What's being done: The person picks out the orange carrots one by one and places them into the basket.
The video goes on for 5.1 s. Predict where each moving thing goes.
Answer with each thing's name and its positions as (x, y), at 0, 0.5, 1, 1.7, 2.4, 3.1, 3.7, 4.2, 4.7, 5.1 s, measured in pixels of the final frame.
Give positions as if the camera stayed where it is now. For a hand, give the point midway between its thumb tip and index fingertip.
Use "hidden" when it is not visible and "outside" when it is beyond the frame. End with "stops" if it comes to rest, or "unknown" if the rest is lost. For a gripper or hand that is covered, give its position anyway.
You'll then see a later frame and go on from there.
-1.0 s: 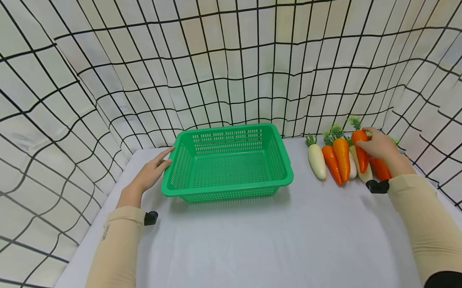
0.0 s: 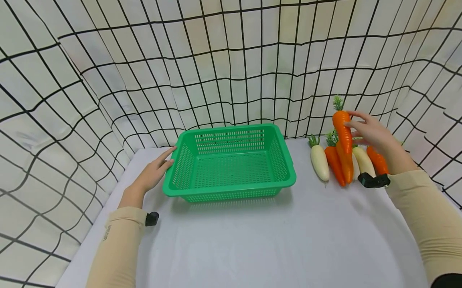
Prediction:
dark orange carrot with green top: (344, 131) (324, 128) (300, 129) (277, 127) (255, 135) (244, 144) (245, 152) (251, 161) (253, 162) (253, 164)
right hand: (336, 115) (317, 113) (292, 112) (268, 113) (245, 121) (232, 132) (233, 140) (237, 151) (241, 155) (242, 156)

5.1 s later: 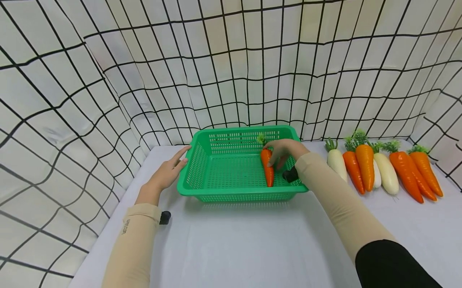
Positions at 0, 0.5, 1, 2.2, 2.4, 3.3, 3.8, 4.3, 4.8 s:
light orange carrot with green top: (366, 166) (366, 166) (366, 166) (366, 166) (366, 166) (366, 166) (366, 166) (375, 171) (377, 169)
right hand: (257, 157) (256, 156) (259, 150) (309, 133) (321, 135) (353, 146) (354, 150) stops

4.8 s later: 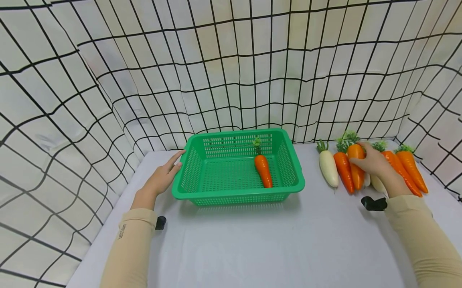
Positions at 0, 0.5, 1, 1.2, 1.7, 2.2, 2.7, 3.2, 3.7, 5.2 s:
light orange carrot with green top: (357, 165) (360, 161) (356, 154) (351, 151) (339, 143) (317, 136) (299, 136) (280, 138) (264, 139) (246, 163)
right hand: (346, 149) (351, 142) (345, 136) (342, 133) (328, 126) (305, 119) (288, 120) (268, 123) (250, 125) (234, 150)

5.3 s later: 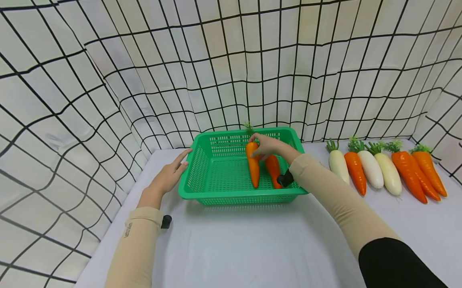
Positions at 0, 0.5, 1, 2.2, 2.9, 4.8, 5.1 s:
right hand: (241, 150) (244, 156) (245, 159) (274, 132) (323, 145) (340, 158) (342, 157)

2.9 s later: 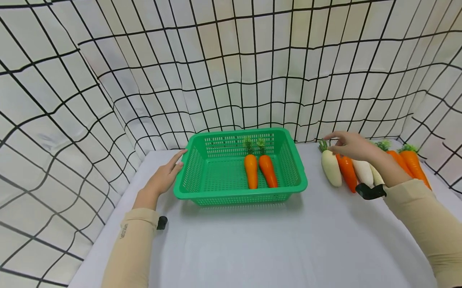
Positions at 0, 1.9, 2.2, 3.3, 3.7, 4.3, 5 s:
dark orange carrot with green top: (347, 171) (344, 171) (345, 170) (332, 148) (309, 139) (287, 136) (262, 134)
right hand: (316, 145) (332, 158) (334, 157) (321, 135) (298, 126) (277, 122) (251, 122)

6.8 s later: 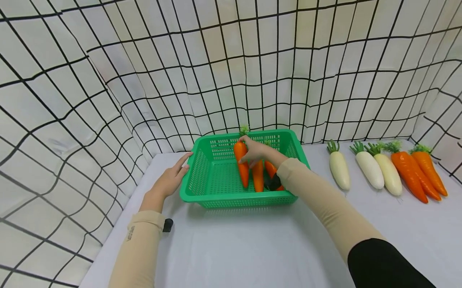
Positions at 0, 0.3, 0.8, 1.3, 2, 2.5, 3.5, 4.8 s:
dark orange carrot with green top: (242, 162) (245, 167) (246, 170) stops
right hand: (230, 151) (232, 155) (233, 158) (233, 159) (236, 144) (252, 135) (333, 131) (390, 153)

